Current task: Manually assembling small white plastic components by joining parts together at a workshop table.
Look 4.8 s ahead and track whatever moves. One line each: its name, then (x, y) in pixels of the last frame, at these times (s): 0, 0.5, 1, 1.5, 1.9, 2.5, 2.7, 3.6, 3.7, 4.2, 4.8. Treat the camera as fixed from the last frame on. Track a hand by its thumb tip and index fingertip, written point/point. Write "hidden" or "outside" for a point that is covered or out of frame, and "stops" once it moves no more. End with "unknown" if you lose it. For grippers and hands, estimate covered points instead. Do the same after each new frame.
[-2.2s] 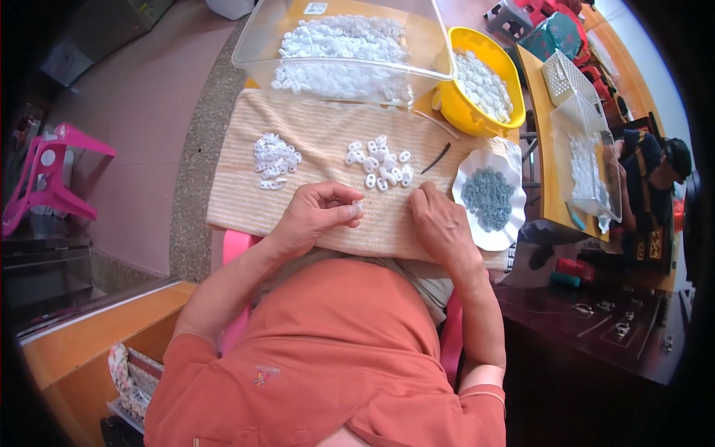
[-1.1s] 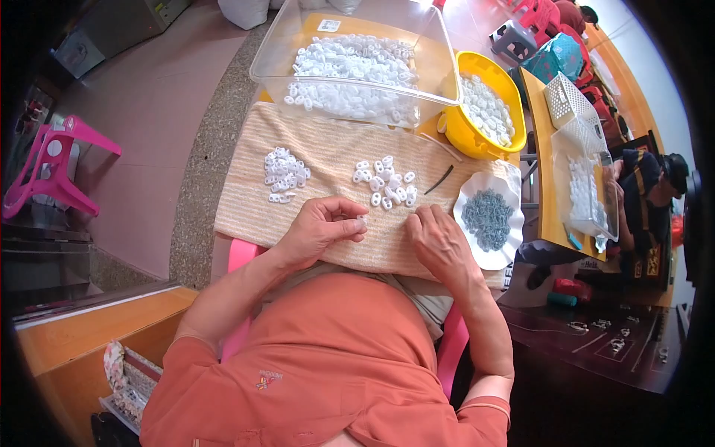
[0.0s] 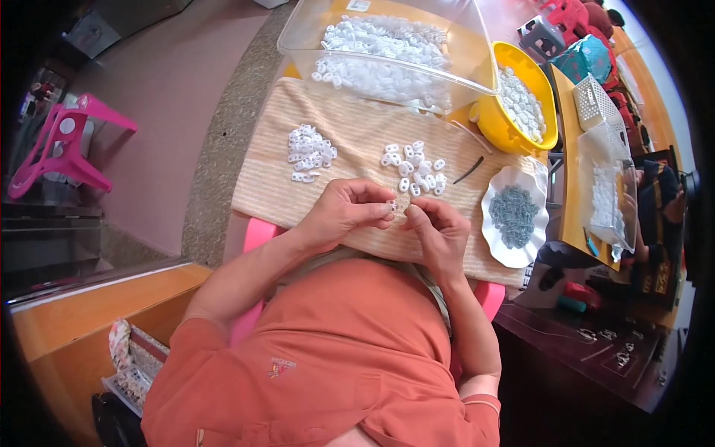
tiny gray insert: (408, 206) (397, 205) (398, 203) (398, 203) (398, 204) hidden hidden (398, 207) stops
right hand: (411, 211)/(411, 204) (402, 208)/(398, 201) (402, 207)/(398, 201) (404, 208)/(398, 202) (404, 209)/(399, 203) (400, 214)/(399, 211) (400, 214)/(400, 211) (404, 211)/(401, 206) (403, 211)/(400, 207) (410, 195)/(412, 186) (413, 201)/(420, 188)

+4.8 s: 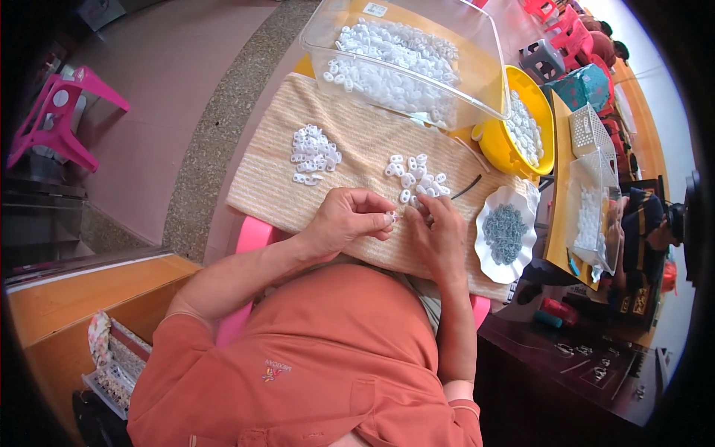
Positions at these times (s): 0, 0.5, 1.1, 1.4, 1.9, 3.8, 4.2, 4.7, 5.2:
white oval plastic cap: (413, 200) (413, 205) (412, 211) (412, 214) (411, 217) (404, 220) (405, 223) stops
left hand: (387, 217)/(393, 211) (388, 219)/(394, 212) (388, 220)/(394, 213) (388, 219)/(393, 212) (389, 220)/(393, 213) (391, 221)/(396, 214) (390, 222)/(396, 216) (392, 221)/(391, 219) (395, 223)/(391, 225)
right hand: (412, 213)/(420, 200) (414, 212)/(419, 204) (415, 220)/(417, 201) (408, 223)/(412, 203) (406, 226)/(409, 206) (401, 231)/(402, 210) (400, 234)/(401, 210) (400, 234)/(403, 210) (394, 236)/(396, 214)

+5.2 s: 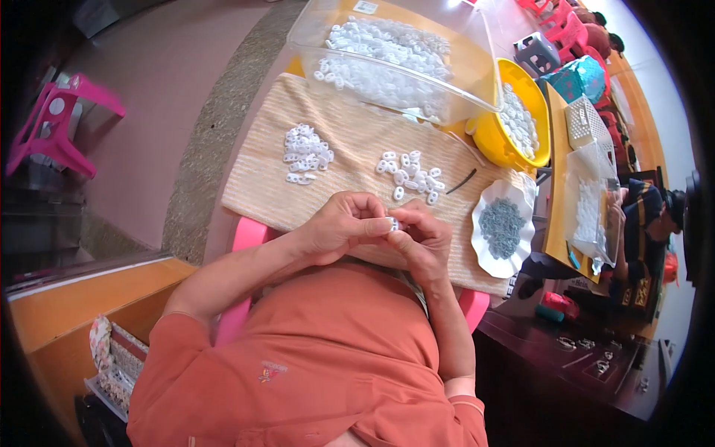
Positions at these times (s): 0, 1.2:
right hand: (386, 235)/(388, 213) (525, 137)/(535, 128)

